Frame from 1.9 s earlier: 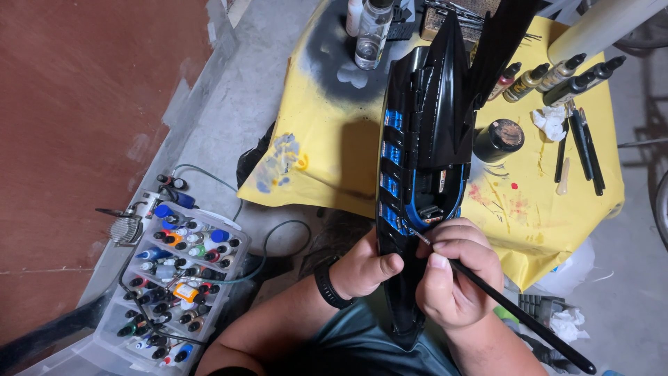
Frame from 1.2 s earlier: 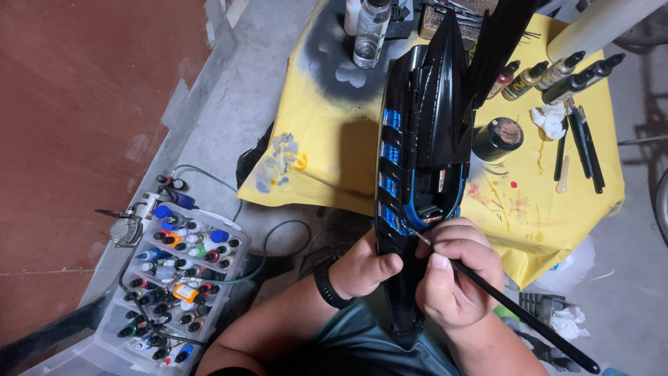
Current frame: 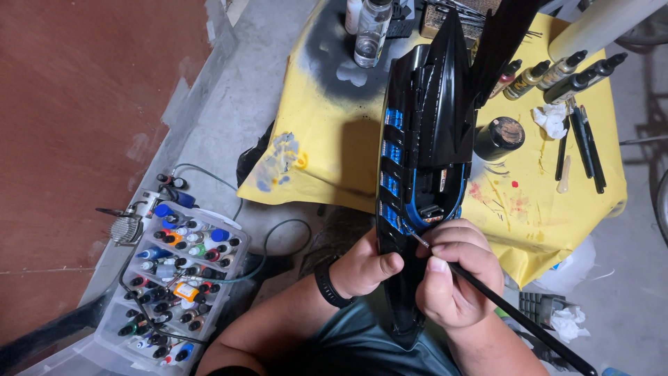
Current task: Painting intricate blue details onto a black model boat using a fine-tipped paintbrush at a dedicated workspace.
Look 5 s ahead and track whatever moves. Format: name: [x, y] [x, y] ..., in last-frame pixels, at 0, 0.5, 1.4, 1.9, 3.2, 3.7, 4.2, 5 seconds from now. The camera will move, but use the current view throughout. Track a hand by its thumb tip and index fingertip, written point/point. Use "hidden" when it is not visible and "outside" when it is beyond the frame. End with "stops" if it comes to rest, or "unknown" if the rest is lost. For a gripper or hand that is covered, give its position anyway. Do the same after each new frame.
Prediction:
black model boat with blue details: [420, 180] [408, 180] [364, 162] [348, 153] [378, 130] [396, 116] [383, 123] [418, 149]
fine-tipped black paintbrush: [501, 303] [542, 310] [575, 262] [581, 258] [587, 221] [595, 156] [568, 147] [595, 236]
left hand: [400, 260]/[423, 227] [381, 240]/[409, 213] [337, 234]/[400, 198] [323, 216]/[385, 187] [355, 190]/[399, 162] [369, 169]/[411, 149] [347, 170]/[364, 130] [354, 201]/[393, 190]
right hand: [438, 257]/[439, 253] [485, 283]/[486, 275] [551, 259]/[551, 248] [551, 251]/[552, 242] [558, 210]/[556, 203] [557, 146]/[555, 142] [536, 142]/[528, 141] [521, 218]/[524, 213]

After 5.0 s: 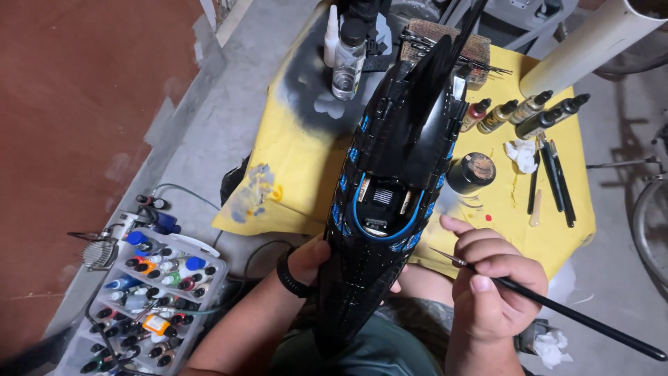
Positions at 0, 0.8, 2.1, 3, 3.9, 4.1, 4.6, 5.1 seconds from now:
black model boat with blue details: [386, 194] [399, 221] [402, 225] stops
fine-tipped black paintbrush: [548, 303] [541, 321] [525, 329] stops
left hand: [321, 247]/[362, 234] [334, 276]/[382, 269] [335, 277]/[391, 275] stops
right hand: [478, 278]/[482, 272] [461, 299]/[463, 293] [448, 295]/[449, 289] stops

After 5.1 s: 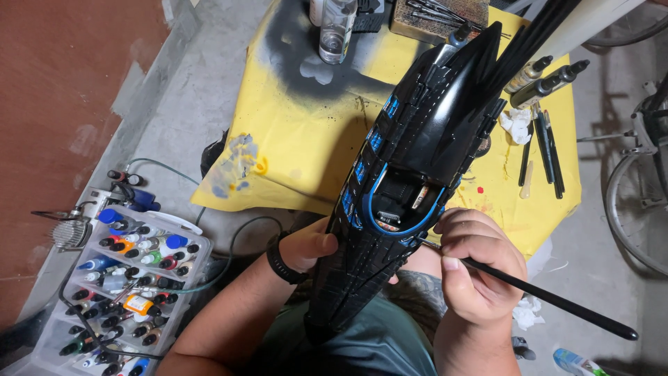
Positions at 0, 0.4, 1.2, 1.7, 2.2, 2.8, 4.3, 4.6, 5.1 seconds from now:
black model boat with blue details: [401, 188] [401, 187] [402, 186] [402, 186] [402, 186] [367, 164] [331, 119] [332, 128] [477, 166]
fine-tipped black paintbrush: [526, 287] [526, 287] [526, 283] [530, 282] [533, 281] [577, 243] [569, 161] [567, 193] [569, 199]
left hand: [333, 243]/[382, 244] [333, 242]/[383, 240] [334, 243]/[386, 245] [334, 242]/[387, 243] [336, 242]/[386, 242] [322, 232]/[371, 204] [316, 186]/[349, 151] [313, 198]/[333, 156] [464, 240]/[494, 200]
right hand: [447, 255]/[449, 252] [448, 255]/[448, 252] [448, 253]/[449, 250] [451, 251]/[452, 249] [451, 253]/[452, 250] [540, 231]/[533, 224] [546, 150]/[544, 182] [544, 183]/[536, 200] [554, 185]/[555, 179]

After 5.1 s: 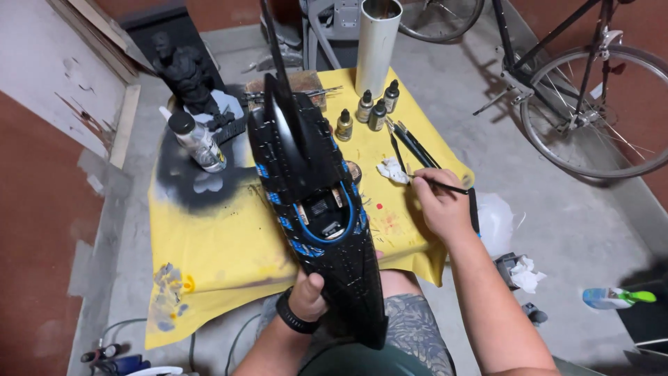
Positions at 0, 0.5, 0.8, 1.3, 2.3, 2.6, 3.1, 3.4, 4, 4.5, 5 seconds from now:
black model boat with blue details: [320, 209] [347, 208] [332, 214] [331, 215] [258, 261] [243, 271] [229, 237] [232, 233] [236, 230] [232, 221] [232, 221]
fine-tipped black paintbrush: [435, 184] [436, 202] [468, 187] [469, 188] [439, 205] [444, 222] [361, 272] [347, 266] [342, 268] [426, 200] [415, 186]
left hand: [327, 274]/[360, 222] [344, 268]/[383, 237] [331, 276]/[370, 233] [328, 280]/[374, 250] [247, 317]/[306, 261] [220, 301]/[272, 250] [200, 256]/[236, 216] [202, 252]/[240, 211] [268, 267]/[266, 276] [296, 290]/[300, 288] [382, 216]/[383, 215]
right hand: [419, 179]/[418, 174] [421, 199]/[417, 198] [455, 181]/[446, 189] [454, 181]/[448, 185] [424, 200]/[421, 199] [425, 217]/[422, 213] [326, 307]/[338, 261] [313, 285]/[330, 253] [316, 277]/[327, 247] [413, 188]/[412, 179] [397, 181]/[401, 173]

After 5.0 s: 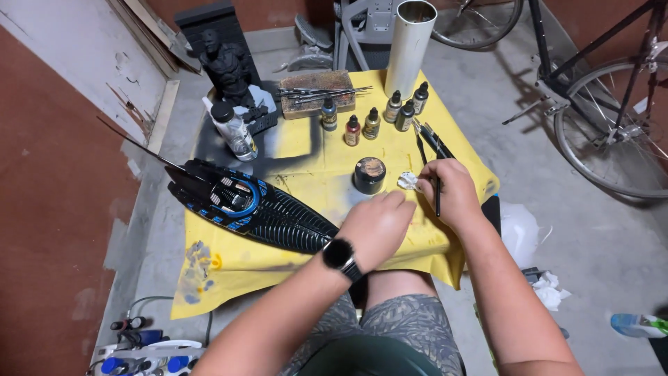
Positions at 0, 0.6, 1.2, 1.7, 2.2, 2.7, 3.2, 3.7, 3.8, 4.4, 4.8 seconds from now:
fine-tipped black paintbrush: [437, 188] [471, 212] [443, 206] [441, 210] [439, 214] [479, 242] [495, 247] [499, 249] [502, 249] [455, 240] [345, 208]
crumpled white tissue: [409, 181] [426, 176] [425, 178] [423, 178] [421, 180] [423, 179] [426, 179] [421, 148] [420, 152] [407, 155] [407, 155]
left hand: [403, 214]/[404, 213] [406, 177]/[407, 179] [404, 170]/[407, 172] [409, 179]/[408, 182] [408, 181]/[406, 186] [408, 180]/[408, 184] [409, 177]/[411, 179] [408, 149]/[406, 150] [407, 146]/[402, 145] [311, 301]/[311, 309] [261, 285]/[256, 263]
right hand: [419, 182]/[424, 174] [463, 198]/[460, 191] [434, 199]/[432, 195] [432, 204]/[432, 199] [436, 215]/[438, 212] [484, 246]/[482, 246] [509, 252]/[499, 257] [513, 253]/[500, 253] [515, 252]/[506, 265] [452, 254]/[446, 244] [305, 270]/[316, 212]

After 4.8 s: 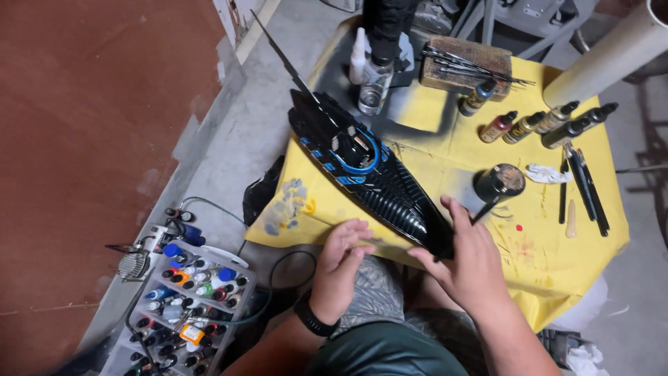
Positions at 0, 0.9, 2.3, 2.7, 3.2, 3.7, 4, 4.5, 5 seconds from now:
black model boat with blue details: [376, 178] [363, 163] [410, 146] [413, 149] [423, 146] [420, 166] [449, 213] [462, 250] [461, 244]
fine-tipped black paintbrush: [485, 209] [454, 180] [623, 197] [591, 193] [583, 191] [635, 264] outside outside outside
left hand: [360, 248]/[360, 224] [362, 229]/[350, 201] [417, 228]/[442, 194] [418, 219]/[434, 187] [417, 227]/[436, 192] [393, 225]/[447, 218] [409, 285]/[489, 255] [433, 339]/[471, 292] [432, 325]/[467, 288]
right hand: [409, 252]/[445, 199] [390, 230]/[436, 166] [623, 189]/[607, 192] [583, 184]/[570, 188] [577, 182]/[561, 188] [611, 253]/[609, 251] [557, 367]/[578, 361] outside outside/[532, 368]

